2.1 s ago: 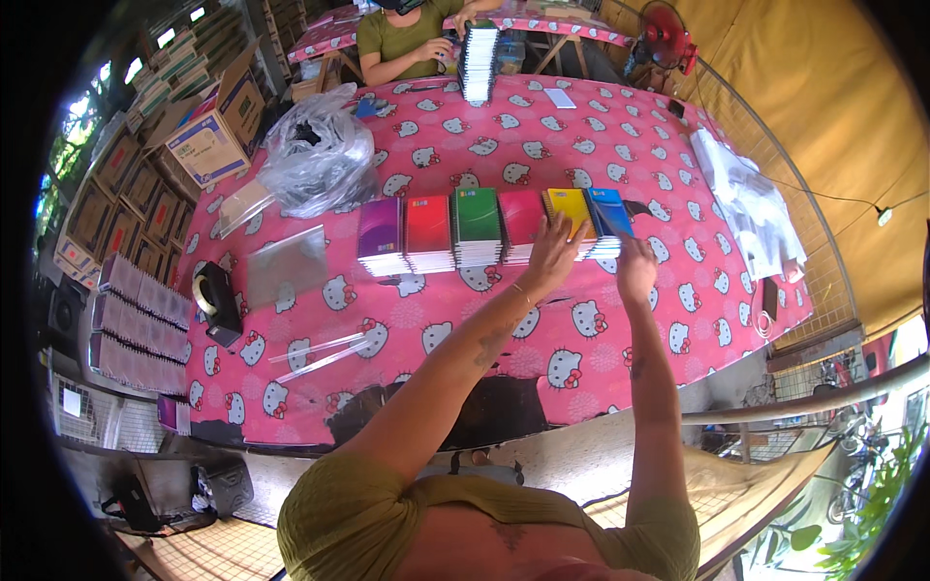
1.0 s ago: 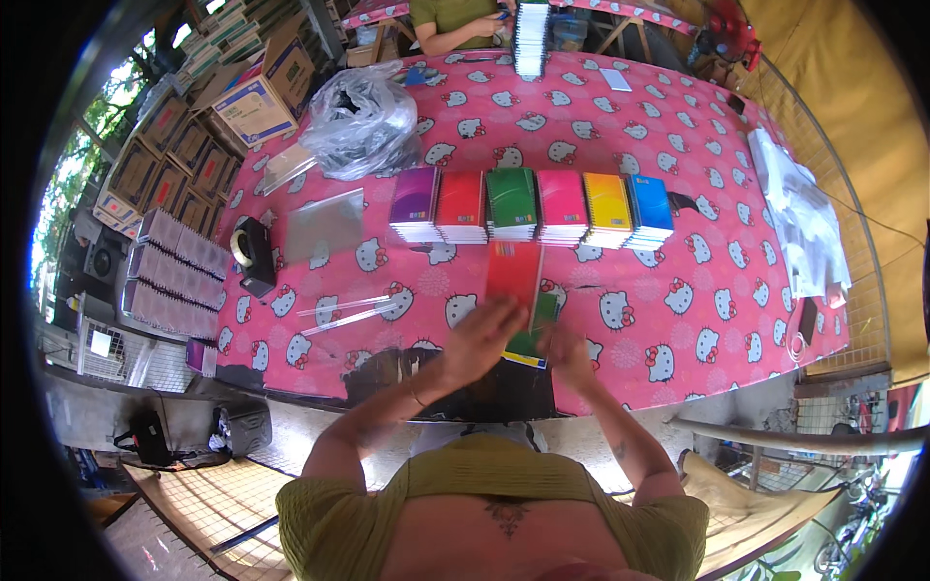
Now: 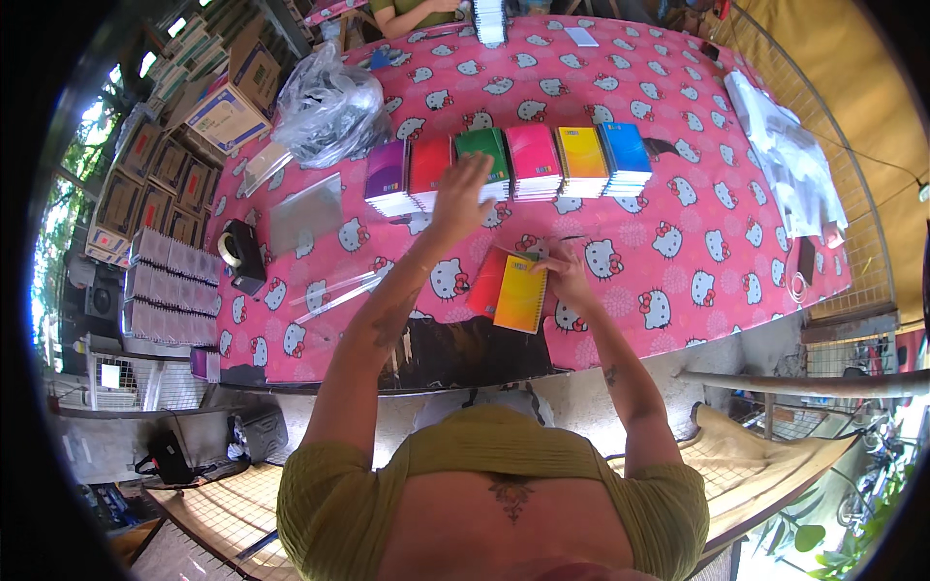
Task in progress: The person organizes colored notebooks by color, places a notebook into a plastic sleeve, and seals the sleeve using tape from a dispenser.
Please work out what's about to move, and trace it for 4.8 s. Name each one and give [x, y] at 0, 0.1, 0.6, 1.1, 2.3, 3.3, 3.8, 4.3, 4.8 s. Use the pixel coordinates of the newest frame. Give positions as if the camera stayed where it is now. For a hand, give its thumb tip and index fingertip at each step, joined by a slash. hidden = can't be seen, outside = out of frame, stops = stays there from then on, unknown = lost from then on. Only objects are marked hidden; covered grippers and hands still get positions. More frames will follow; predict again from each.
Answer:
pink notebook: [532, 151] [532, 151] [519, 176] [511, 290] [475, 293] hidden hidden hidden hidden
green notebook: [482, 153] [466, 152] [473, 159] [481, 159] [534, 289] hidden hidden hidden hidden
red notebook: [429, 163] [429, 163] [429, 163] [429, 163] [429, 163] [444, 323] hidden hidden hidden
purple notebook: [385, 168] [385, 168] [385, 168] [385, 168] [385, 165] [481, 298] hidden hidden hidden
left hand: [484, 180]/[485, 161] [469, 191]/[478, 175] [496, 180]/[477, 169] [477, 258]/[469, 232] [404, 195]/[412, 178] [430, 330]/[428, 292] [457, 336]/[445, 278] [448, 341]/[444, 285] [462, 349]/[451, 296]
right hand: [556, 271]/[538, 266] [544, 266]/[526, 261] [516, 217]/[513, 202] [491, 203]/[485, 175] [548, 281]/[558, 264] [485, 293]/[479, 285] [444, 343]/[487, 280] [439, 335]/[466, 294] [446, 331]/[461, 291]

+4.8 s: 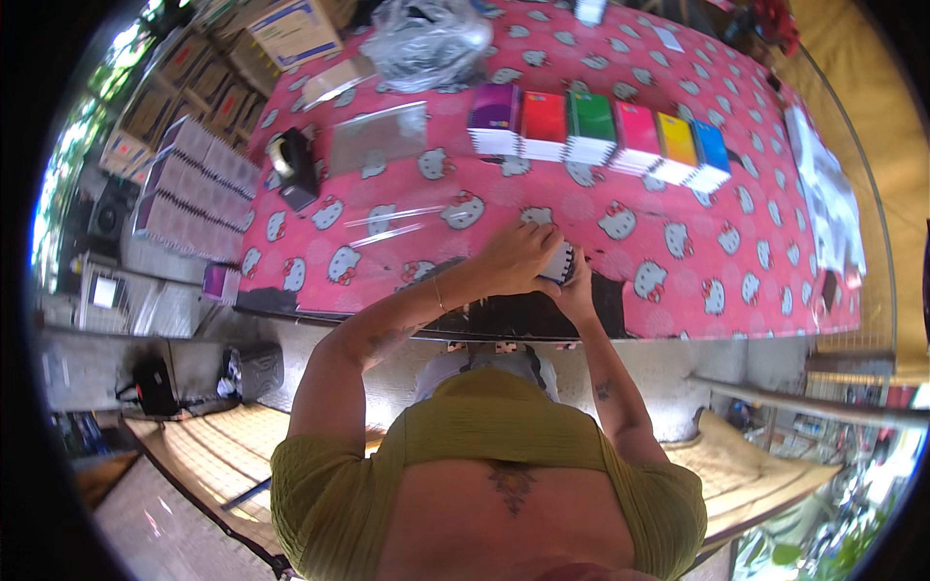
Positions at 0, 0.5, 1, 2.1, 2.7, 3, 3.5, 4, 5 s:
bundle of spiral notebooks: [554, 261] [389, 240] [437, 225] [423, 224] [429, 220] [426, 220] [428, 218] [432, 221] [417, 222]
clear plastic wrapper: [398, 232] [398, 232] [398, 232] [438, 248] [441, 220] [434, 225] [432, 222] [436, 225] [415, 223]
left hand: [553, 297]/[553, 240] [367, 224]/[370, 233] [420, 198]/[409, 224] [432, 172]/[428, 173] [422, 219]/[424, 214] [420, 237]/[424, 227] [419, 249]/[412, 224] [298, 187]/[302, 187] [424, 252]/[411, 239]
right hand: [533, 277]/[555, 240] [453, 257]/[454, 207] [472, 244]/[482, 206] [407, 275]/[408, 241] [410, 272]/[407, 240] [421, 263]/[418, 234] [445, 247]/[440, 228] [450, 248]/[445, 229] [427, 225]/[431, 209]

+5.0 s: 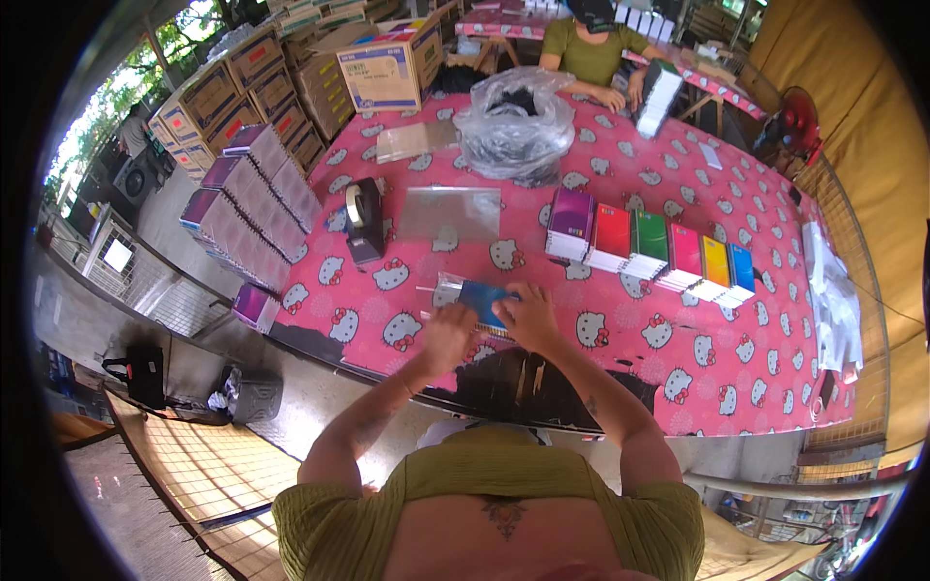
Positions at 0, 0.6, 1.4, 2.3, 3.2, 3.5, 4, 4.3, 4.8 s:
left hand: [489, 336]/[478, 321] [384, 243]/[367, 232] [357, 254]/[363, 259] [462, 289]/[468, 284] [496, 286]/[499, 271] [499, 285]/[500, 273] [480, 313]/[485, 286] [483, 294]/[483, 273] [353, 239]/[341, 234]
right hand: [495, 311]/[500, 297] [505, 313]/[509, 289] [470, 318]/[470, 294] [503, 306]/[518, 275] [510, 274]/[508, 258] [506, 281]/[504, 264] [502, 311]/[499, 285] [499, 300]/[505, 275] [492, 294]/[504, 268]

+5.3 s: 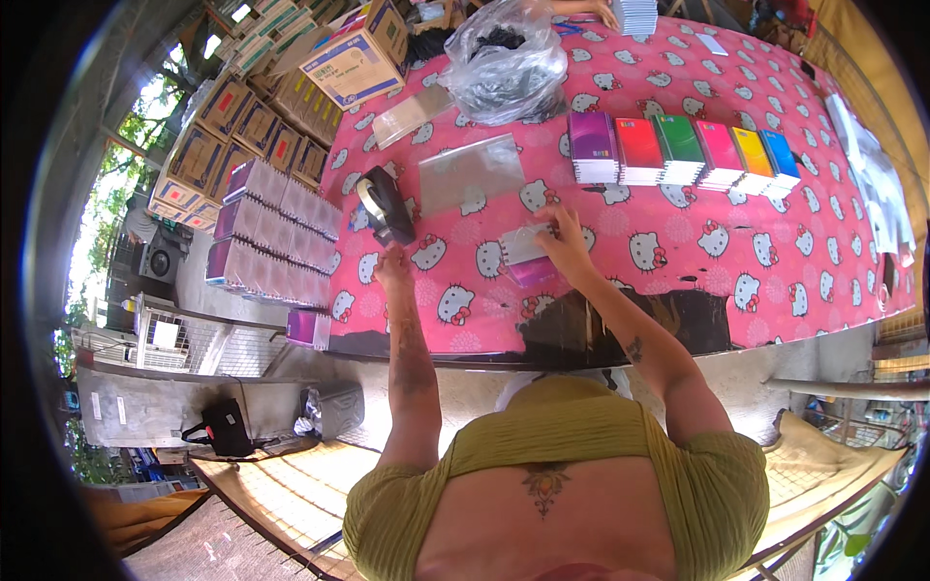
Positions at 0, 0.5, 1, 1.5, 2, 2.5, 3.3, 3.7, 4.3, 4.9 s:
clear plastic wrapper: [526, 250] [539, 247] [545, 258] [543, 242] [512, 261] [510, 262] [532, 262] [533, 250] [529, 263] [530, 252]
left hand: [387, 240]/[390, 241] [534, 228]/[527, 217] [554, 238]/[537, 204] [515, 273]/[494, 248] [408, 219]/[400, 217] [399, 240]/[394, 239] [536, 241]/[537, 235] [546, 223]/[540, 195] [536, 273]/[536, 251] [537, 233]/[530, 227]
right hand: [540, 236]/[541, 215] [550, 236]/[555, 216] [567, 274]/[561, 271] [551, 261]/[546, 228] [527, 258]/[527, 229] [515, 270]/[514, 247] [555, 290]/[550, 258] [551, 257]/[551, 235] [549, 270]/[542, 229] [552, 248]/[556, 224]

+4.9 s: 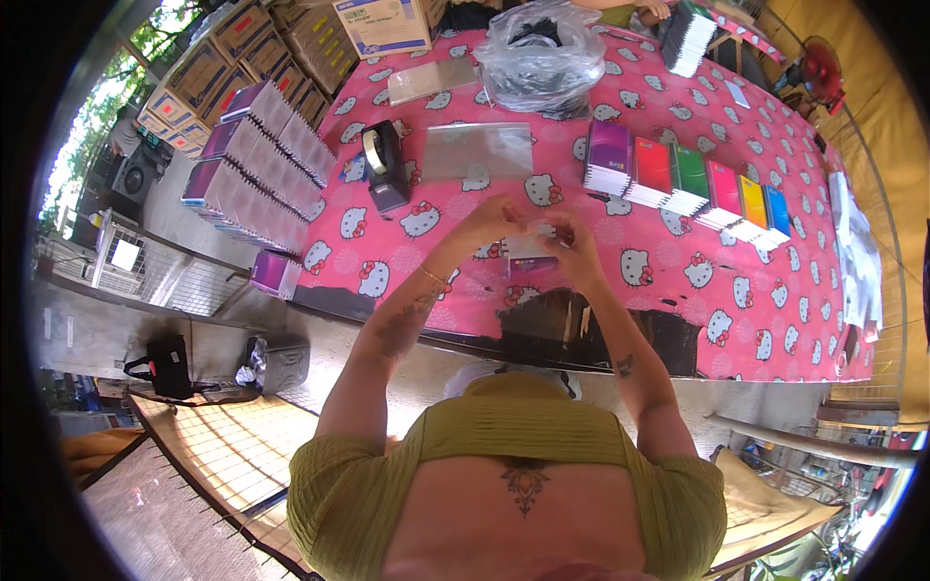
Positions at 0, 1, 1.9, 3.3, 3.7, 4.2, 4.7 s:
bundle of spiral notebooks: [529, 247] [539, 245] [259, 281] [370, 255] stops
clear plastic wrapper: [529, 241] [539, 239] [259, 281] [370, 255] stops
blue notebook: [776, 209] [776, 209] [776, 209] [809, 215] [813, 220] [768, 306] [772, 302]
yellow notebook: [753, 200] [753, 200] [753, 200] [753, 200] [753, 200] [753, 200] [733, 280]
left hand: [530, 223]/[523, 215] [532, 223]/[525, 212] [295, 269]/[290, 270] [759, 253]/[752, 234] [768, 238]/[763, 239] [711, 304]/[693, 280] [722, 206]/[737, 195]
right hand: [543, 241]/[551, 219] [547, 239]/[557, 217] [499, 243]/[504, 210] [769, 229]/[769, 222] [770, 232]/[772, 220] [769, 267]/[778, 250] [724, 309]/[722, 295]

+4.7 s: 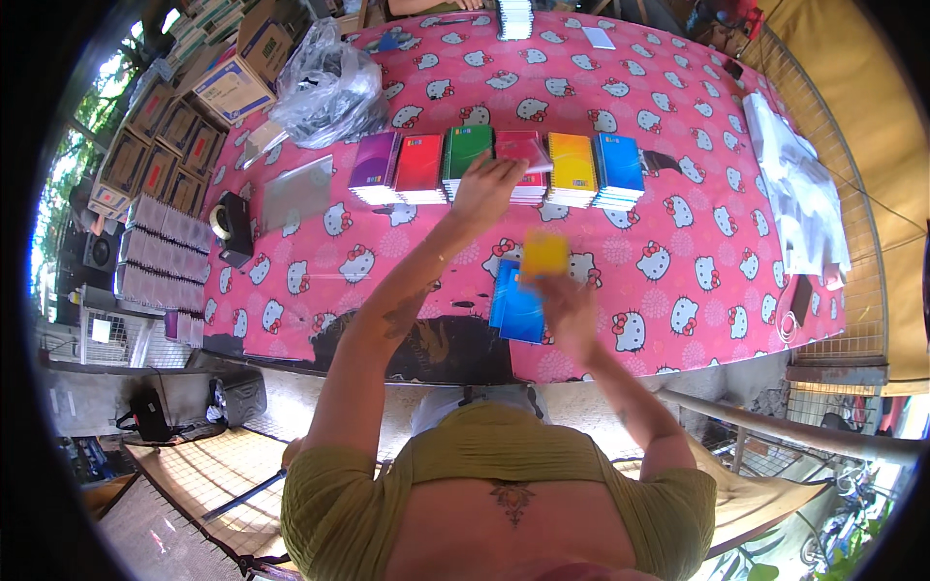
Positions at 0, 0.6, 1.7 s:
yellow notebook: [545, 261] [525, 298] [557, 290]
pink notebook: [522, 151] [502, 290] hidden
left hand: [509, 178]/[524, 159] [486, 198]/[484, 183] [522, 190]/[527, 170]
right hand: [548, 297]/[538, 282] [521, 331]/[516, 309] [562, 202]/[565, 170]

